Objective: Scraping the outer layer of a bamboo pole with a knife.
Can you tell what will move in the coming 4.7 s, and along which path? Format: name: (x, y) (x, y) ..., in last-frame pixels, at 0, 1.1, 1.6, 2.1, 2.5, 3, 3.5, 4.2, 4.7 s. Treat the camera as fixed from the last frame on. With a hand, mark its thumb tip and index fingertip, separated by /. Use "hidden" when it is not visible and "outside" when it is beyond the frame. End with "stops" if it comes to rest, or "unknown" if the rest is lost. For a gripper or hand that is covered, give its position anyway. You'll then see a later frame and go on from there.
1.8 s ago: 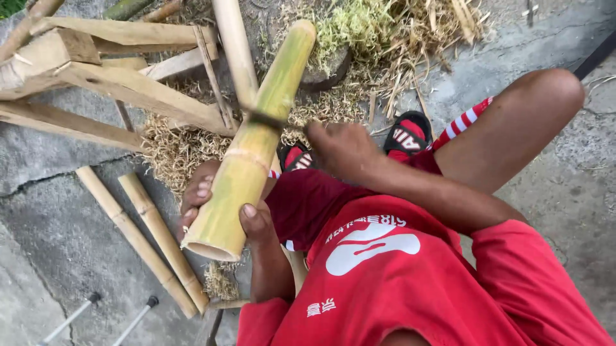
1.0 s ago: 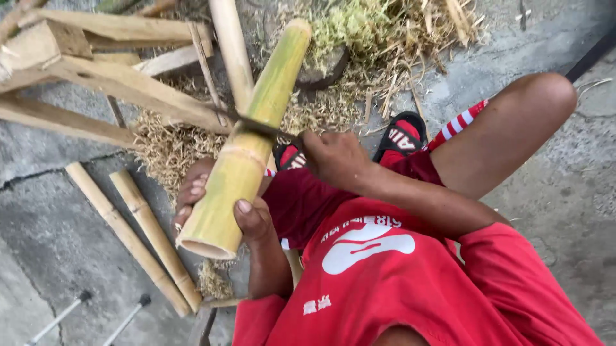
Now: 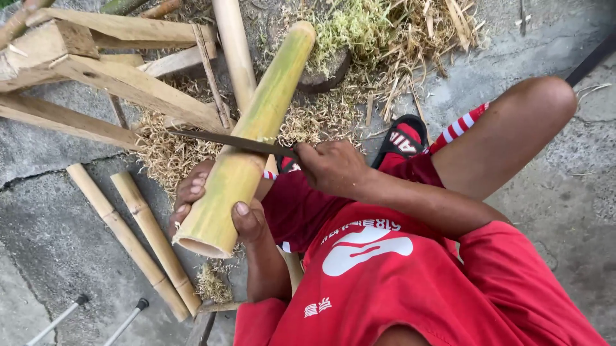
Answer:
long dark knife: (252, 145) (276, 108) (265, 145) (269, 135) (244, 154) (274, 122) (268, 107) (249, 146) (273, 135)
left hand: (239, 201)/(179, 208) (237, 208)/(179, 209) (250, 213)/(190, 207) (239, 208)/(181, 201) (245, 214)/(186, 202) (236, 209)/(179, 200) (238, 217)/(180, 203) (238, 214)/(183, 203) (246, 219)/(191, 206)
right hand: (302, 159)/(308, 152) (310, 130)/(316, 125) (309, 146)/(319, 143) (311, 147)/(312, 140) (307, 155)/(307, 146) (314, 136)/(315, 129) (311, 134)/(314, 126) (309, 149)/(310, 138) (317, 145)/(318, 138)

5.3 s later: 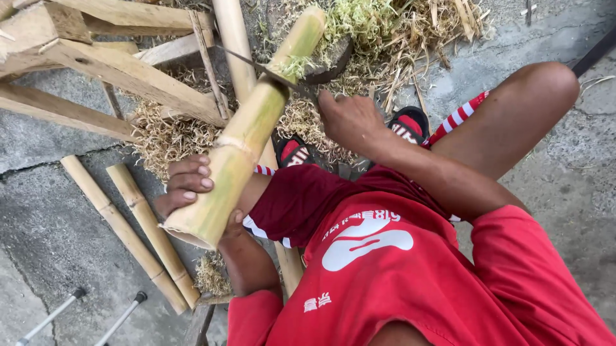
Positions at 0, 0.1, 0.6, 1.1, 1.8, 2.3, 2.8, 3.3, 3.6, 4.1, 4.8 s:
green-yellow bamboo section: (245, 132) (244, 139) (243, 136) (257, 139) (258, 134) (245, 149) (242, 146) (239, 145) stops
long dark knife: (281, 80) (276, 122) (243, 154) (278, 113) (296, 94) (277, 128) (272, 128) (292, 89) (273, 100) (286, 97) (305, 69)
left hand: (244, 215)/(189, 200) (244, 215)/(192, 199) (245, 213)/(188, 200) (261, 209)/(207, 194) (260, 215)/(210, 202) (236, 229)/(176, 217) (215, 234)/(155, 223) (211, 232)/(150, 222) (207, 228)/(150, 217) (209, 230)/(152, 222) (210, 234)/(151, 223)
right hand: (326, 120)/(329, 118) (316, 141)/(320, 136) (301, 164)/(306, 158) (323, 149)/(326, 137) (323, 125)/(329, 119) (316, 137)/(319, 128) (316, 141)/(319, 133) (323, 122)/(323, 115) (320, 116)/(323, 113) (321, 109)/(325, 106) (333, 93)/(335, 89)

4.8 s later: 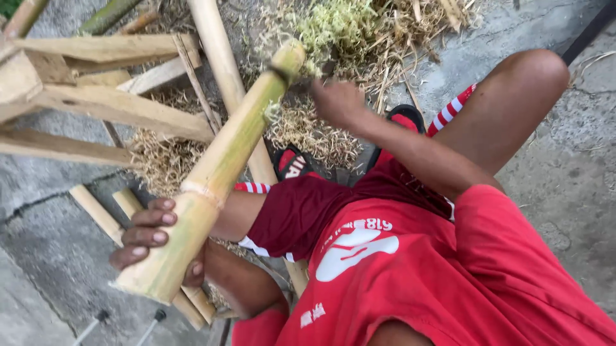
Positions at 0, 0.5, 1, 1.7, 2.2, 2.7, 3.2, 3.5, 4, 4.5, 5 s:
long dark knife: (289, 79) (295, 64) (293, 77) (297, 74) (268, 115) (245, 137) (241, 154) (258, 96) (220, 163) (234, 144) (254, 134)
left hand: (197, 261)/(138, 256) (200, 263)/(141, 258) (201, 262)/(142, 258) (197, 261)/(139, 253) (191, 244)/(131, 239) (177, 243)/(117, 241) (189, 248)/(130, 245) (189, 249)/(130, 247) (188, 248)/(130, 244) (189, 249)/(130, 248) (181, 250)/(122, 247)
right hand: (319, 99)/(321, 96) (326, 94)/(327, 92) (324, 102)/(324, 95) (328, 99)/(329, 97) (302, 134)/(305, 128) (296, 161)/(297, 151) (296, 159)/(296, 149) (302, 133)/(304, 127) (288, 166)/(287, 158) (293, 149)/(294, 142) (301, 142)/(301, 137)

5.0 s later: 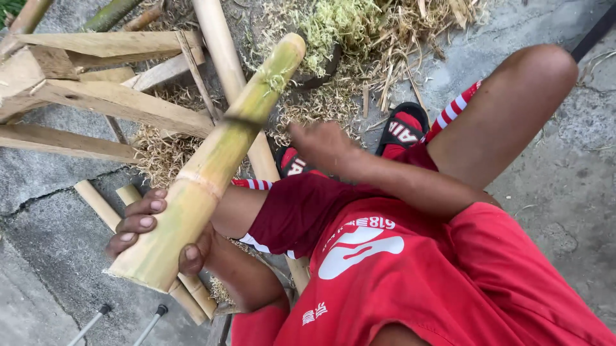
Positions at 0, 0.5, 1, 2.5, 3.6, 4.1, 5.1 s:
green-yellow bamboo section: (213, 161) (215, 158) (212, 156) (206, 148) (217, 164) (210, 165) (210, 168)
long dark knife: (257, 127) (302, 59) (255, 127) (281, 63) (317, 57) (281, 84) (293, 67)
left hand: (183, 239)/(124, 236) (184, 237)/(129, 234) (185, 236)/(124, 234) (180, 235)/(122, 232) (192, 238)/(139, 235) (194, 247)/(137, 242) (191, 246)/(136, 240)
right hand: (304, 135)/(304, 130) (330, 87)/(329, 86) (299, 140)/(296, 128) (318, 97)/(319, 93) (339, 83)/(342, 82) (313, 102)/(320, 103) (325, 85)/(327, 87)

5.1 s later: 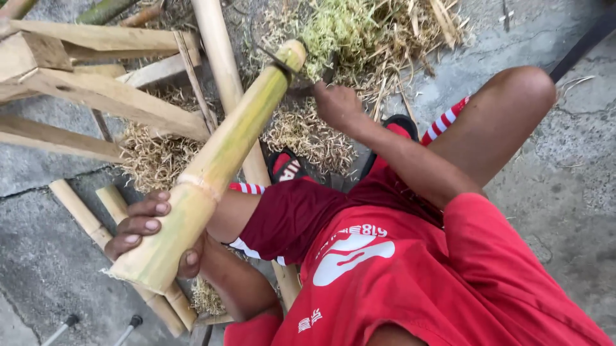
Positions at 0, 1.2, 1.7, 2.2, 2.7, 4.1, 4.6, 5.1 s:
green-yellow bamboo section: (212, 164) (215, 164) (207, 157) (213, 154) (213, 152) (204, 155) stops
long dark knife: (291, 71) (300, 61) (309, 47) (257, 128) (276, 87) (274, 95) (292, 60) (288, 65)
left hand: (190, 244)/(131, 236) (205, 246)/(144, 240) (194, 242)/(133, 236) (186, 228)/(125, 226) (186, 231)/(124, 231) (169, 225)/(106, 220) (169, 225)/(106, 221) (173, 228)/(113, 227)
right hand: (321, 89)/(323, 92) (325, 81)/(327, 83) (335, 75)/(339, 78) (295, 148)/(290, 133) (303, 114)/(308, 112) (310, 104)/(308, 100) (317, 90)/(318, 91) (318, 88)/(316, 87)

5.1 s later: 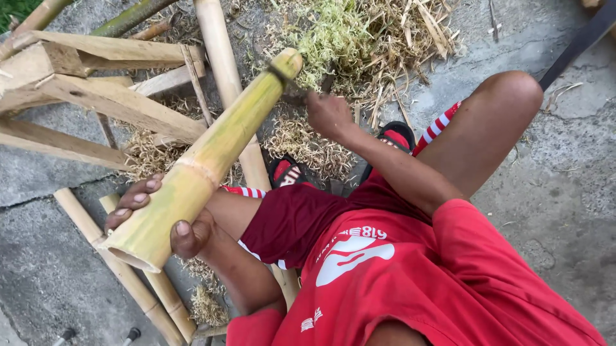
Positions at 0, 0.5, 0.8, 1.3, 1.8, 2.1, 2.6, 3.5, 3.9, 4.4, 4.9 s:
long dark knife: (288, 82) (296, 77) (294, 84) (287, 85) (285, 83) (282, 99) (300, 78) (245, 133) (261, 95) (259, 116) (293, 72)
left hand: (178, 223)/(120, 222) (177, 222)/(117, 219) (175, 223)/(119, 219) (186, 231)/(130, 222) (176, 224)/(120, 220) (176, 225)/(118, 221) (178, 224)/(118, 217) (164, 214)/(102, 210) (162, 215)/(101, 212) (161, 217)/(103, 215) (158, 218)/(101, 215)
right hand: (316, 102)/(314, 101) (325, 104)/(323, 98) (319, 109)/(317, 99) (320, 107)/(319, 108) (315, 110)/(315, 111) (316, 114)/(315, 112) (326, 100)/(326, 99) (290, 150)/(278, 132) (302, 124)/(303, 123) (301, 122)/(304, 123) (321, 102)/(320, 101)

